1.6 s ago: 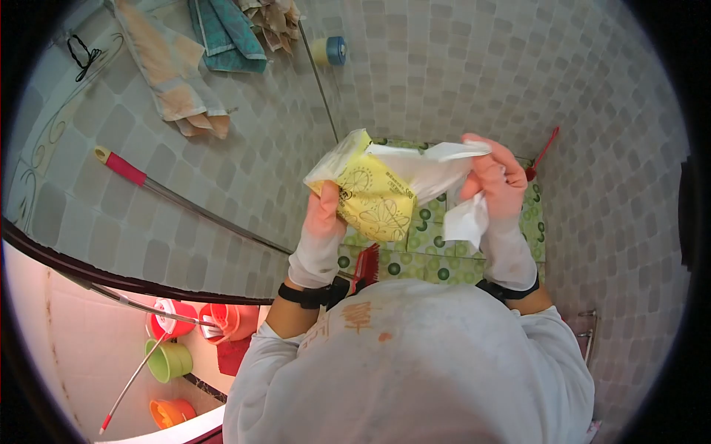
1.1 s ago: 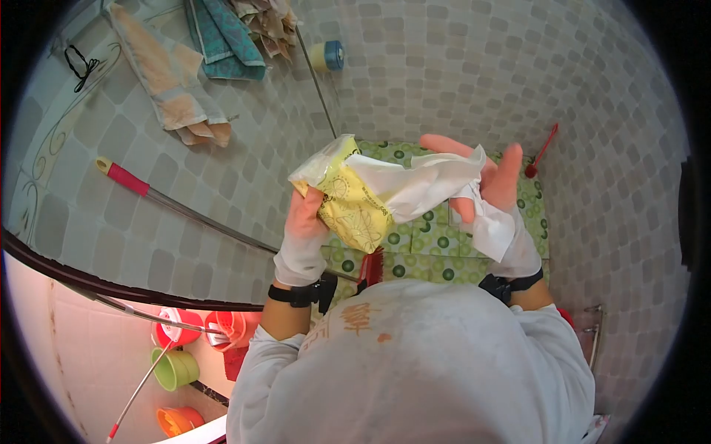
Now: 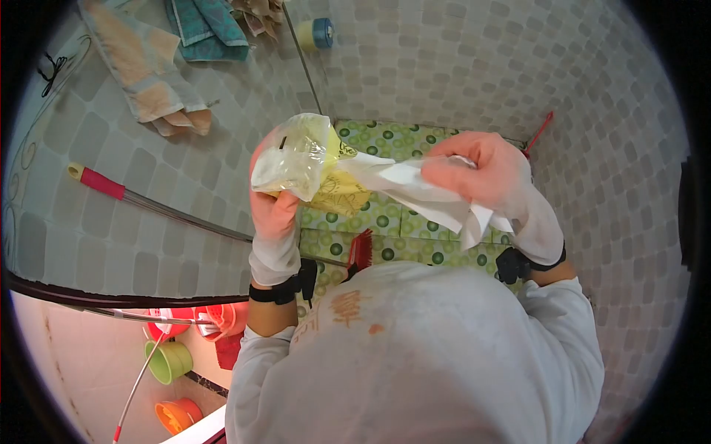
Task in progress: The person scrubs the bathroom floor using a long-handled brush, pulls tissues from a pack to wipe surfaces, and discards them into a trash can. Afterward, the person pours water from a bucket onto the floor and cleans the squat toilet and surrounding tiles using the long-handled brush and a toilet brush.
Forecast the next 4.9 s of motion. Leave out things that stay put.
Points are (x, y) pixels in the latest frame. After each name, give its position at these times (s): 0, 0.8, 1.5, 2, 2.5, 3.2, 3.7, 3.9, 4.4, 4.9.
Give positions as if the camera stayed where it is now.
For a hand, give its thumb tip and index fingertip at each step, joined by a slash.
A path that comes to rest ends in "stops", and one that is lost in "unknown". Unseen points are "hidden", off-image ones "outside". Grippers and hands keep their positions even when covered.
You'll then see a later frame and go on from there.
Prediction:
yellow tissue pack: (309, 164) (230, 123) hidden hidden hidden hidden hidden hidden hidden hidden
small crumpled white tissue: (480, 224) (539, 179) (544, 198) (546, 205) (522, 290) (548, 269) (564, 271) (559, 264) (538, 269) (527, 272)
large white tissue sheet: (417, 189) (467, 104) (461, 169) (492, 189) (490, 255) (536, 291) (574, 258) (571, 254) (537, 254) (513, 257)
left hand: (298, 182)/(277, 131) (181, 144)/(198, 104) unknown
right hand: (441, 163)/(438, 151) (529, 77)/(500, 73) (508, 107)/(486, 104) (553, 127)/(540, 118) (530, 213)/(511, 213) (548, 283)/(546, 272) (573, 270)/(566, 267) (572, 263)/(565, 260) (546, 256)/(541, 259) (530, 273)/(529, 276)

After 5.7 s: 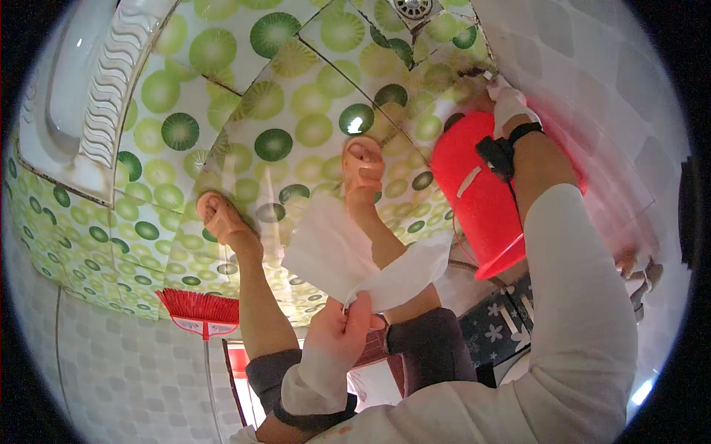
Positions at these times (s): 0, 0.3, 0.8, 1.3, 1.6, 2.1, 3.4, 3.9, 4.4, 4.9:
small crumpled white tissue: (491, 78) (481, 67) (477, 72) (470, 74) (471, 73) (482, 69) (532, 92) hidden hidden outside
large white tissue sheet: (355, 261) (359, 253) (352, 250) (351, 251) (350, 251) (352, 252) (297, 274) outside (320, 424) (367, 392)
small dark clump of debris: (471, 72) (471, 72) (465, 75) (461, 82) (464, 78) (469, 70) (500, 88) hidden hidden outside
left hand: (364, 296)/(365, 288) (364, 292)/(364, 284) (360, 294)/(362, 288) (358, 294)/(361, 287) (357, 297)/(360, 289) (355, 298)/(356, 287) (308, 313)/(308, 297) outside (331, 428)/(332, 421) (376, 393)/(375, 388)
right hand: (489, 90)/(492, 75) (482, 57)/(488, 62) (475, 67)/(478, 65) (473, 64)/(468, 68) (460, 70)/(474, 61) (474, 61)/(486, 63) (543, 116)/(533, 96) unknown

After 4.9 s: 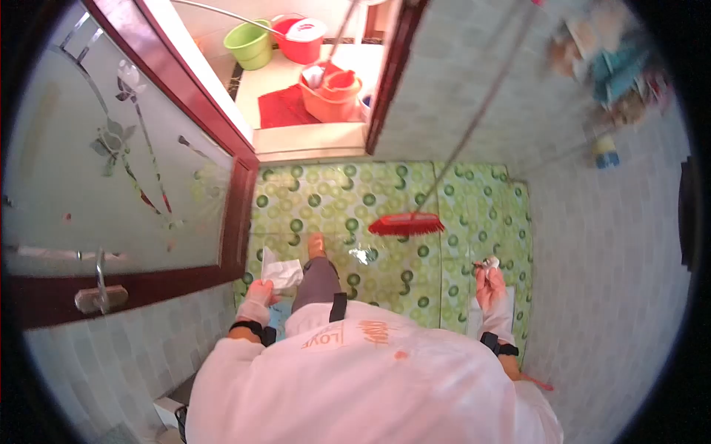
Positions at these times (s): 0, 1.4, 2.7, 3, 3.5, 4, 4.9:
small crumpled white tissue: (491, 263) (318, 36) (436, 49) (442, 38) (463, 36) (454, 48) (454, 48)
large white tissue sheet: (281, 272) (233, 7) outside outside outside outside outside
small dark clump of debris: (479, 264) (314, 53) (436, 69) (441, 59) (460, 53) (461, 63) (463, 76)
left hand: (269, 278)/(272, 279) (228, 7)/(229, 9) outside outside outside outside outside
right hand: (493, 267)/(489, 257) outside outside outside outside (465, 5)/(469, 10) (475, 23)/(472, 27)

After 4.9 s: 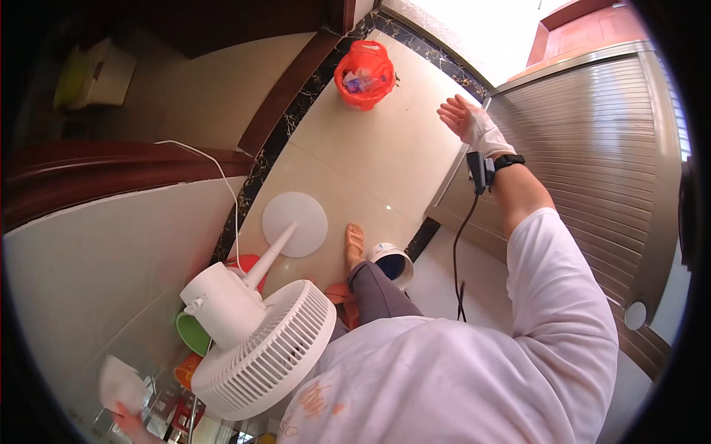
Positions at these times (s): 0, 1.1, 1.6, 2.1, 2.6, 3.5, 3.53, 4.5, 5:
large white tissue sheet: (122, 385) (398, 89) (431, 26) (398, 54) (397, 68) (384, 34) (380, 31) (342, 36) (306, 66)
left hand: (116, 399)/(118, 397) (417, 57)/(415, 89) (369, 86)/(361, 88) (373, 116)/(372, 110) (374, 109)/(374, 108) (368, 105)/(369, 101) (367, 104)/(368, 100) (361, 110)/(359, 107) (353, 128)/(347, 126)
right hand: (456, 91)/(447, 97) (419, 78)/(392, 64) (441, 53)/(437, 51) (396, 76)/(391, 72) (398, 86)/(393, 82) (390, 55)/(388, 52) (386, 50)/(383, 47) (373, 62)/(367, 56) (374, 88)/(375, 89)

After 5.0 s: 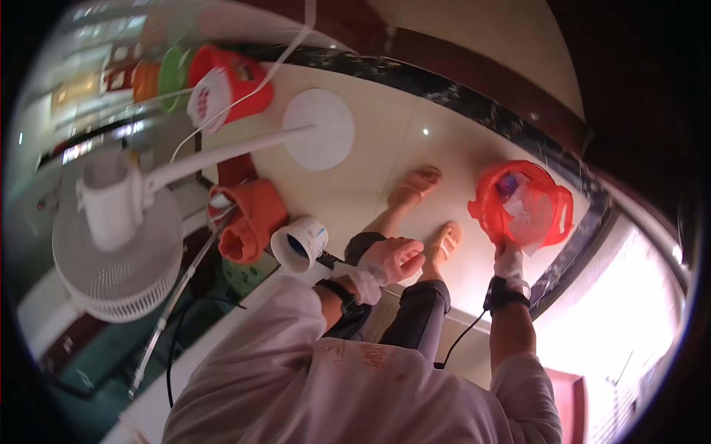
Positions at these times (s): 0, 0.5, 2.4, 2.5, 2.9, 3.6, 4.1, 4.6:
trash can with red bag: (522, 206) (481, 214) (72, 229) (78, 229) (98, 237) (138, 175) (151, 165) (139, 179)
left hand: (417, 254)/(420, 246) (288, 297)/(289, 298) (194, 388)/(191, 389) (197, 387)/(193, 388) (194, 388)/(191, 387) (135, 285)/(141, 286) (139, 264)/(146, 265) (173, 294)/(177, 300)
right hand: (501, 240)/(500, 240) (520, 267)/(520, 292) (65, 233)/(67, 228) (72, 232)/(72, 228) (91, 237)/(92, 235) (146, 167)/(145, 167) (160, 159)/(164, 161) (151, 178)/(154, 179)

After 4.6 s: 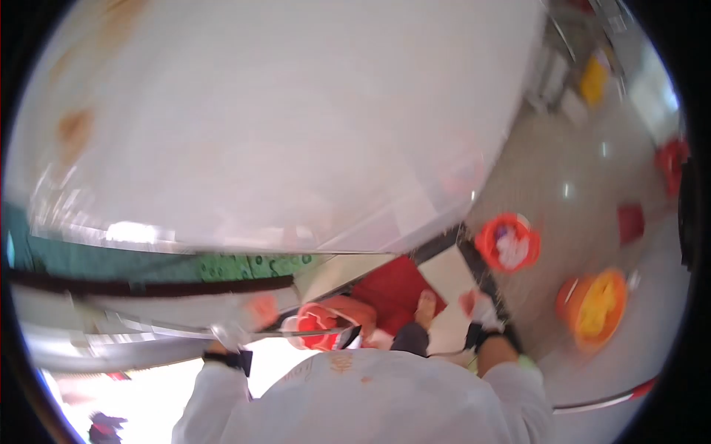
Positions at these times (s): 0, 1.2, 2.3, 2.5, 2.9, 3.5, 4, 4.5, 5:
long-handled red floor brush: (196, 270) (196, 270) (196, 270) (196, 270) (196, 270) (141, 256) (140, 233) (174, 211) (181, 208)
left hand: (275, 309)/(268, 304) (97, 344)/(89, 337) (46, 196)/(40, 193) (61, 196)/(55, 193) (176, 252)/(182, 253) (140, 243)/(144, 242) (142, 217)/(146, 217) (151, 201)/(156, 199) (155, 189)/(159, 190)
right hand: (475, 287)/(466, 292) (243, 247)/(250, 249) (244, 149)/(250, 152) (247, 140)/(250, 144) (216, 131)/(220, 131) (184, 121)/(189, 122) (202, 107)/(205, 108) (199, 97)/(201, 92) (193, 97)/(196, 100)

